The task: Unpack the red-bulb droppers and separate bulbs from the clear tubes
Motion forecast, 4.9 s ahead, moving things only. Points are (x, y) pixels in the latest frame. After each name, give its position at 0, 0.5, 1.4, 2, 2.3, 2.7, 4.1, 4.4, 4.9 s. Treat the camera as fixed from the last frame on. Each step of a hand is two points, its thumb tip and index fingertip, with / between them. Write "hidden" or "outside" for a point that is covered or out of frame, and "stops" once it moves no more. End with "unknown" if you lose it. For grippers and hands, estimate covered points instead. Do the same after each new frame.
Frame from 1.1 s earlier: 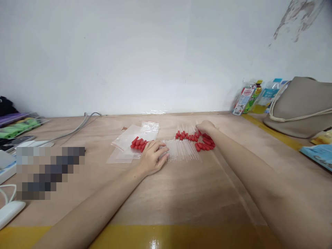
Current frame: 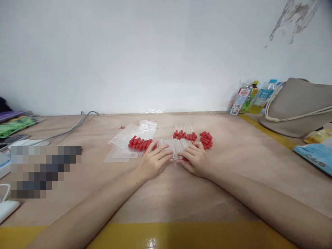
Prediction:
red dropper bulb: (184, 158) (177, 160) (181, 162) (193, 149) (205, 131) (209, 130) hidden hidden hidden
clear dropper tube: (175, 158) (172, 160) (173, 162) (168, 152) (166, 140) (161, 145) hidden hidden hidden
left hand: (171, 159)/(172, 158) (172, 161)/(175, 159) (168, 163)/(172, 163) (161, 155)/(165, 152) (157, 148)/(165, 140) (158, 147)/(165, 147) (166, 154)/(168, 149) (166, 153)/(168, 151) (166, 153)/(168, 139)
right hand: (178, 160)/(179, 157) (177, 161)/(177, 159) (182, 162)/(179, 160) (194, 149)/(191, 144) (206, 135)/(202, 128) (210, 132)/(211, 131) (195, 130)/(198, 132) (194, 134)/(197, 134) (183, 143)/(181, 139)

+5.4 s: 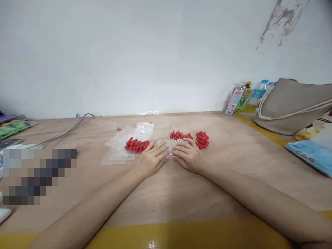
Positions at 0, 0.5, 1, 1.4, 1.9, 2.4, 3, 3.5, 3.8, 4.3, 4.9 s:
red dropper bulb: (175, 156) (174, 160) (176, 161) (185, 150) (208, 127) (201, 138) hidden hidden hidden hidden hidden
clear dropper tube: (170, 155) (169, 160) (170, 159) (165, 152) (164, 143) hidden hidden hidden hidden hidden hidden
red dropper bulb: hidden hidden hidden hidden hidden hidden hidden hidden (186, 124) (182, 152) (179, 157)
clear dropper tube: hidden hidden hidden hidden hidden hidden hidden hidden (181, 117) (174, 152) (174, 157)
left hand: (168, 157)/(171, 154) (167, 159)/(170, 158) (166, 160)/(169, 160) (158, 154)/(162, 150) (160, 146)/(167, 143) (170, 157)/(170, 146) (169, 154)/(170, 147) (167, 152)/(168, 143) (166, 151)/(167, 140) (172, 156)/(176, 148) (172, 158)/(176, 157)
right hand: (174, 157)/(171, 154) (173, 160)/(170, 156) (176, 161)/(171, 157) (186, 150)/(182, 145) (206, 128)/(207, 129) (200, 141)/(201, 140) (198, 129)/(200, 132) (190, 137)/(192, 136) (187, 124)/(187, 127) (184, 152)/(180, 151) (178, 157)/(175, 155)

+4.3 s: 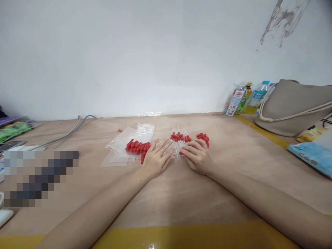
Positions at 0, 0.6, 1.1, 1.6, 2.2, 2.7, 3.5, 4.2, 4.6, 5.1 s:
red dropper bulb: (182, 154) (179, 158) (179, 161) (181, 161) (184, 161) (193, 148) (210, 133) hidden hidden hidden
clear dropper tube: (175, 154) (174, 158) (175, 160) (176, 161) (177, 161) (169, 146) hidden hidden hidden hidden
left hand: (172, 157)/(176, 149) (173, 159)/(176, 158) (173, 162)/(177, 161) (171, 163)/(175, 163) (171, 163)/(176, 161) (163, 151)/(168, 146) (185, 156)/(184, 150) (178, 165)/(176, 156) (183, 160)/(179, 149) (181, 158)/(179, 150)
right hand: (184, 154)/(180, 152) (179, 159)/(176, 156) (181, 162)/(177, 159) (184, 163)/(179, 159) (186, 163)/(181, 159) (195, 148)/(191, 143) (208, 134)/(206, 133) (200, 137)/(199, 139) (190, 134)/(193, 135) (190, 133)/(191, 134)

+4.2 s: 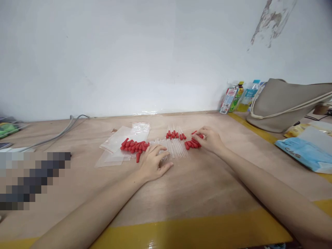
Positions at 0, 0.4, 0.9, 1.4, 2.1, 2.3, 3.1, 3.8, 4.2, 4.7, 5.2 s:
red dropper bulb: hidden hidden (185, 132) (178, 155) (173, 161) (173, 164) (186, 150) (204, 129) (200, 133) hidden hidden
clear dropper tube: hidden hidden (182, 125) (170, 154) (168, 161) (168, 163) (162, 154) (162, 144) hidden hidden hidden
left hand: (173, 163)/(171, 154) (178, 158)/(174, 148) (176, 156)/(174, 148) (163, 159)/(167, 149) (166, 162)/(169, 161) (165, 164)/(169, 163) (154, 157)/(158, 152) (160, 147)/(164, 147) (162, 157)/(163, 151) (157, 154)/(159, 151) (157, 155)/(159, 152)
right hand: (194, 135)/(194, 137) (185, 132)/(188, 134) (185, 132)/(186, 132) (180, 154)/(176, 152) (173, 161)/(171, 159) (174, 164)/(171, 162) (188, 151)/(184, 147) (203, 131)/(202, 129) (200, 133)/(200, 132) (196, 126)/(197, 128) (183, 139)/(184, 138)

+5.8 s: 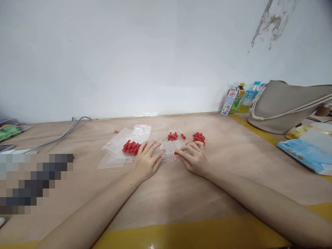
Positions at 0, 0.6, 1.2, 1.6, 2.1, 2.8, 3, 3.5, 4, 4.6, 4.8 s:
red dropper bulb: (177, 154) (174, 160) (177, 162) (202, 131) (204, 135) hidden hidden hidden hidden hidden hidden
clear dropper tube: (168, 154) (169, 159) (170, 162) (152, 141) (154, 150) hidden hidden hidden hidden hidden hidden
red dropper bulb: (183, 136) (183, 136) (183, 136) (183, 136) (183, 136) (183, 136) (183, 136) (184, 124) (176, 161) (175, 164) (177, 164)
clear dropper tube: (179, 131) (179, 131) (179, 131) (179, 131) (179, 131) (179, 131) (179, 131) (178, 119) (171, 161) (170, 163) (170, 163)
left hand: (162, 157)/(166, 150) (168, 160)/(171, 158) (163, 163)/(169, 161) (148, 148)/(153, 140) (153, 152)/(157, 151) (156, 153)/(158, 147) (154, 152)/(156, 146) (155, 152)/(156, 145) (168, 164)/(172, 160) (167, 166)/(170, 165) (165, 165)/(168, 164)
right hand: (182, 154)/(177, 152) (174, 160)/(172, 157) (179, 162)/(175, 160) (202, 135)/(199, 129) (202, 134)/(202, 134) (201, 131)/(201, 133) (191, 130)/(192, 131) (182, 127)/(183, 127) (177, 162)/(174, 160) (177, 165)/(174, 163) (179, 163)/(175, 163)

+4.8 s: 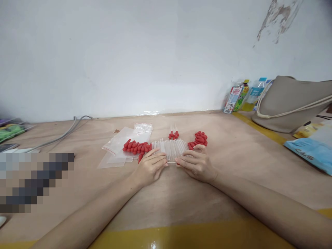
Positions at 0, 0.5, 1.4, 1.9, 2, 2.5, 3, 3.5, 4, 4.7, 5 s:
red dropper bulb: (178, 164) (201, 131) (206, 134) hidden hidden hidden hidden hidden hidden hidden hidden
clear dropper tube: (171, 163) (154, 140) (158, 149) hidden hidden hidden hidden hidden hidden hidden hidden
red dropper bulb: hidden hidden hidden hidden hidden (180, 132) (188, 143) (178, 162) (177, 167) (179, 170) (186, 162)
clear dropper tube: hidden hidden hidden hidden hidden (174, 128) (176, 138) (172, 162) (172, 167) (172, 169) (167, 161)
left hand: (166, 165)/(170, 164) (150, 148)/(155, 139) (158, 151)/(161, 149) (156, 150)/(159, 147) (156, 150)/(159, 147) (163, 157)/(157, 139) (160, 165)/(155, 140) (170, 165)/(174, 160) (167, 169)/(172, 168) (166, 171)/(171, 170) (160, 163)/(166, 160)
right hand: (181, 163)/(176, 163) (204, 135)/(200, 129) (205, 131)/(203, 133) (190, 125)/(190, 127) (182, 129)/(184, 131) (179, 132)/(180, 132) (185, 143)/(183, 138) (178, 164)/(176, 161) (178, 169)/(175, 165) (183, 171)/(176, 170) (188, 163)/(183, 161)

